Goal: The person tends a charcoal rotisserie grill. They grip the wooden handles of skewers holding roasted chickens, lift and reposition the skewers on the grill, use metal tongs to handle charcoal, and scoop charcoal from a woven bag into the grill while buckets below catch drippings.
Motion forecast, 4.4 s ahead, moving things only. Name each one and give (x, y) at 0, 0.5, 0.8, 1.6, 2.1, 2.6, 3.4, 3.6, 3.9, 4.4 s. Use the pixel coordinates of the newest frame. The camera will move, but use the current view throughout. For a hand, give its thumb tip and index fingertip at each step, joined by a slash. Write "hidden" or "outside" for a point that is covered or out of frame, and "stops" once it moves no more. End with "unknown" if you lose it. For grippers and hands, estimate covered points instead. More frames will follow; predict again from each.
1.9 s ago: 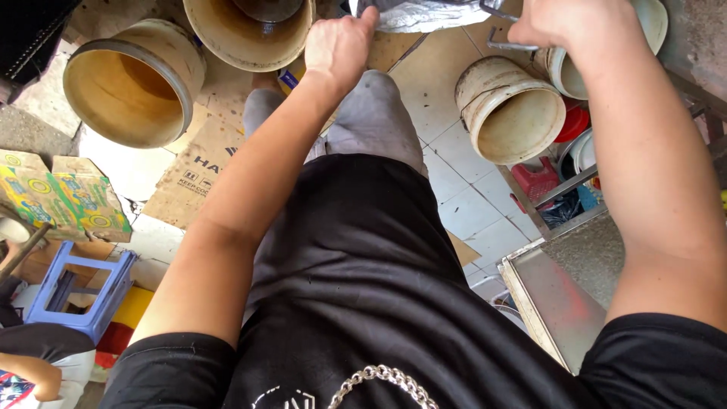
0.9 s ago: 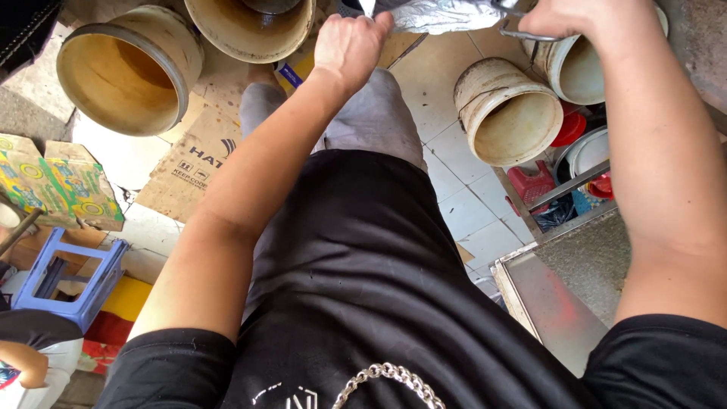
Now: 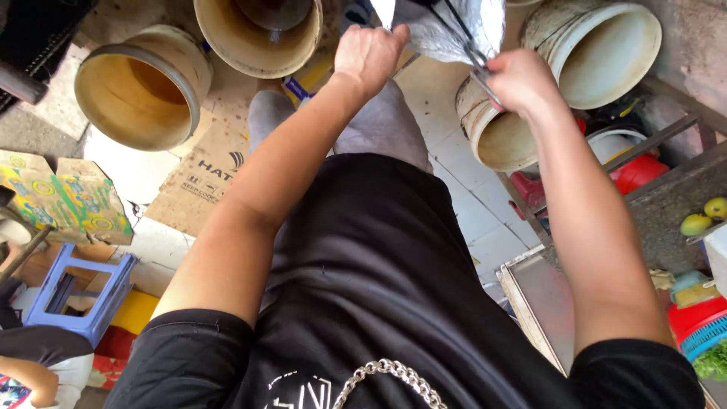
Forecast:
long metal tongs: (468, 48) (502, 67) (480, 27) (518, 36) (558, 44) outside outside outside outside outside
white woven charcoal bag: (443, 25) (446, 22) (441, 23) (448, 15) outside stops
wooden-handled skewer with pale chicken: (20, 82) (20, 82) (20, 82) (20, 82) (20, 82) (20, 82) outside outside outside outside
left hand: (388, 44)/(394, 39) (386, 46)/(390, 41) (387, 45)/(389, 42) (398, 42)/(404, 30) (281, 137)/(286, 131) (169, 106)/(198, 93) outside outside outside outside
right hand: (494, 84)/(485, 70) (547, 131)/(542, 99) (509, 64)/(518, 37) (572, 84)/(557, 52) (634, 198)/(626, 142) (495, 151)/(477, 80) (258, 37)/outside outside outside unknown

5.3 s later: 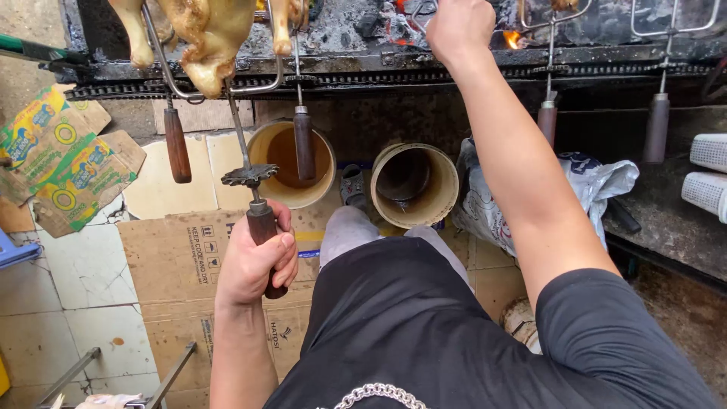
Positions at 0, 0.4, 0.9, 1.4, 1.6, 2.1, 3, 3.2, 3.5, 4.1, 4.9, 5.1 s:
long metal tongs: (418, 20) (465, 23) (616, 158) (628, 200) (641, 222) (647, 269) (539, 277) (535, 278) (538, 288) (589, 293) (551, 262) (543, 256)
wooden-handled skewer with pale chicken: (259, 209) (309, 170) (384, 102) (406, 91) (412, 83) (406, 82) hidden hidden hidden hidden hidden hidden
wooden-handled skewer with golden-brown chicken: (548, 111) (548, 111) (548, 111) (548, 111) (548, 111) (548, 111) (424, 305) (413, 330) (429, 314) (413, 248) (370, 228) (367, 228)
left hand: (292, 235)/(288, 226) (336, 198)/(331, 190) (405, 133)/(398, 129) (421, 115)/(414, 109) (428, 106)/(412, 96) (527, 123)/(507, 109) (429, 303)/(422, 296) (419, 324)/(413, 316) (436, 304)/(429, 307) (427, 244)/(419, 247) (386, 225)/(377, 227) (382, 226)/(373, 227)
right hand: (442, 16)/(443, 6) (478, 80)/(491, 40) (594, 243)/(624, 214) (603, 273)/(640, 250) (609, 297)/(647, 278) (608, 344)/(646, 327) (563, 326)/(562, 297) (562, 325)/(565, 297) (561, 332)/(565, 309) (610, 358)/(619, 331) unknown

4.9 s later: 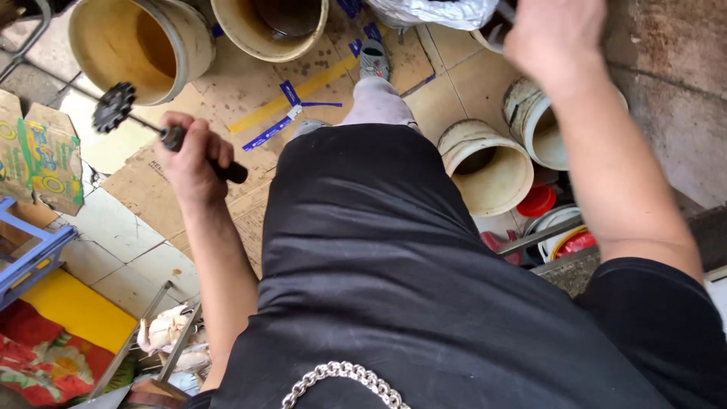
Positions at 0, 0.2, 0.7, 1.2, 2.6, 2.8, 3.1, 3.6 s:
long metal tongs: (474, 31) (467, 29) (494, 36) (482, 28) (431, 24) (417, 21) (424, 25) (447, 29)
wooden-handled skewer with golden-brown chicken: (170, 137) (165, 140) (160, 142) (158, 145) (155, 140) (157, 142) (155, 139) (152, 137)
left hand: (203, 121)/(192, 129) (197, 125)/(186, 133) (192, 126)/(182, 132) (192, 127)/(181, 134) (190, 126)/(178, 131) (191, 128)/(178, 132) (190, 126)/(177, 132) (188, 123)/(176, 129)

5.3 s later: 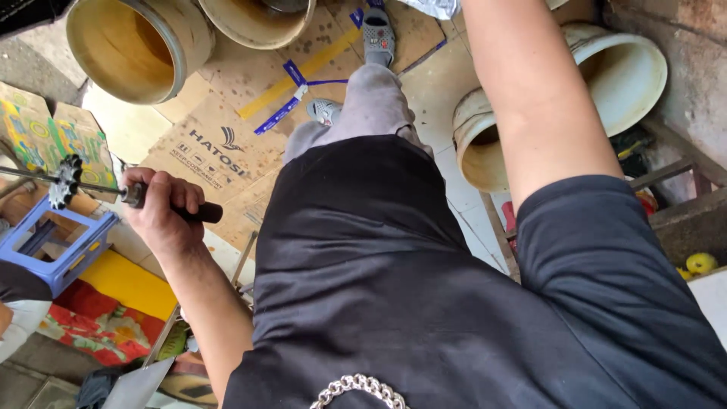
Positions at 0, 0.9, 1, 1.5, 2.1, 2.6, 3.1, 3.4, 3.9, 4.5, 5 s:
long metal tongs: hidden hidden (479, 21) (481, 43) (473, 63) (424, 111) (442, 29) (457, 12) outside outside outside
wooden-handled skewer with golden-brown chicken: (133, 194) (137, 193) (138, 193) (165, 199) (187, 225) (198, 207) outside outside outside stops
black charcoal chunk: hidden hidden hidden outside outside (323, 24) outside outside outside outside hidden
left hand: (161, 172)/(150, 180) (165, 172)/(154, 183) (163, 173)/(152, 183) (196, 179)/(189, 184) (209, 225)/(199, 211) (212, 205)/(210, 208) outside outside outside outside outside

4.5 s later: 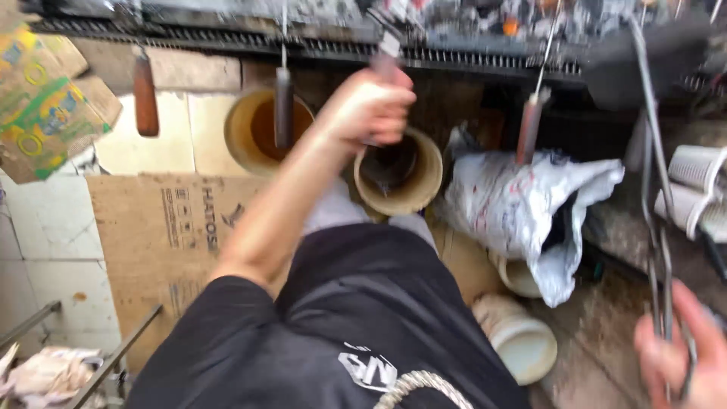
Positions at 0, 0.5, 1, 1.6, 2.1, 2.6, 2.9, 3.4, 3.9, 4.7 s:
long metal tongs: (659, 216) (513, 31) (469, 16) (522, 29) (513, 24) (459, 31) (453, 27) (514, 25) (608, 190) (616, 282)
wooden-handled skewer with pale chicken: (386, 59) (195, 151) (186, 174) (199, 159) (199, 160) (197, 164) (196, 162) (236, 132) (358, 90) (401, 87)
left hand: (409, 101)/(400, 98) (231, 200)/(227, 188) (217, 219)/(213, 209) (229, 206)/(225, 198) (233, 206)/(230, 197) (233, 208)/(230, 200) (233, 206)/(230, 200) (271, 176)/(266, 166) (376, 126)/(368, 119) (398, 105)/(382, 91)
right hand: (645, 347)/(676, 300) (537, 74)/(525, 38) (509, 32)/(496, 20) (533, 41)/(542, 39) (543, 27)/(546, 22) (474, 33)/(491, 36) (480, 34)/(492, 31) (556, 93)/(565, 34) (606, 283)/(653, 242) (589, 370)/(639, 354)

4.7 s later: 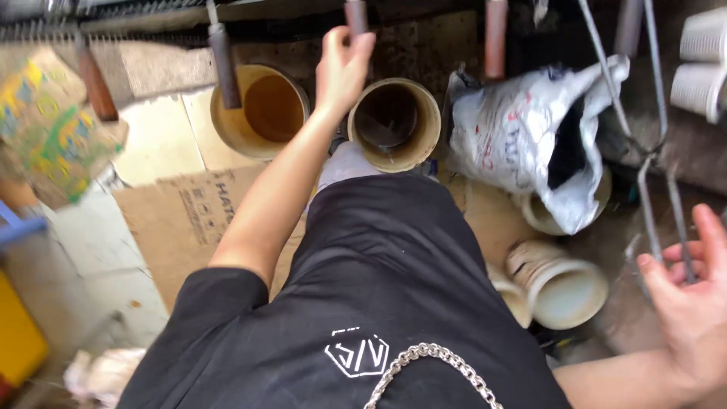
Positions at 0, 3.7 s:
long metal tongs: (650, 153) (563, 199)
white woven charcoal bag: (534, 136) (522, 164)
left hand: (365, 40)/(347, 32) (489, 126)/(490, 125)
right hand: (640, 259)/(696, 224) (564, 221)/(571, 211)

